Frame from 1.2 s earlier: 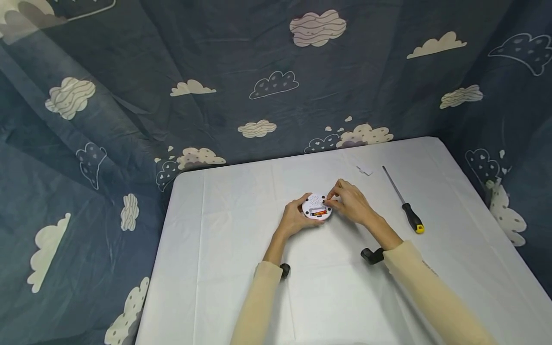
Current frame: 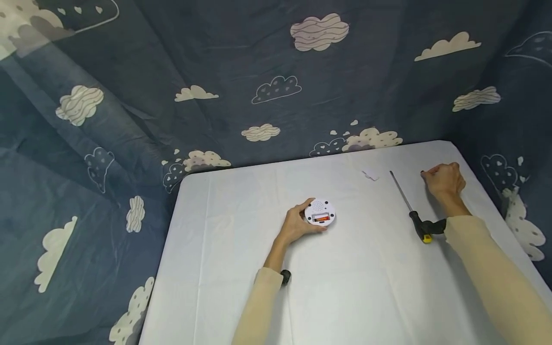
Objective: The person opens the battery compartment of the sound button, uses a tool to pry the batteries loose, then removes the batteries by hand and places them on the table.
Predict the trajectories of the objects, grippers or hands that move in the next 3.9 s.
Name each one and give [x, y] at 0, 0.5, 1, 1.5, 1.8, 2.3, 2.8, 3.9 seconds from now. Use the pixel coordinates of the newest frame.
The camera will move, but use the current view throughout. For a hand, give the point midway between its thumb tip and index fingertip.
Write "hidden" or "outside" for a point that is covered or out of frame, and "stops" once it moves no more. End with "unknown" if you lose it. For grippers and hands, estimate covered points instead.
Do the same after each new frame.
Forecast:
orange and black battery: [323, 219] [323, 219] [323, 219] [322, 220] [331, 212] [403, 178] [424, 181] [424, 182]
right hand: [432, 174] [421, 161] [340, 208] [333, 218] [344, 212] [411, 179] [434, 180] [436, 185]

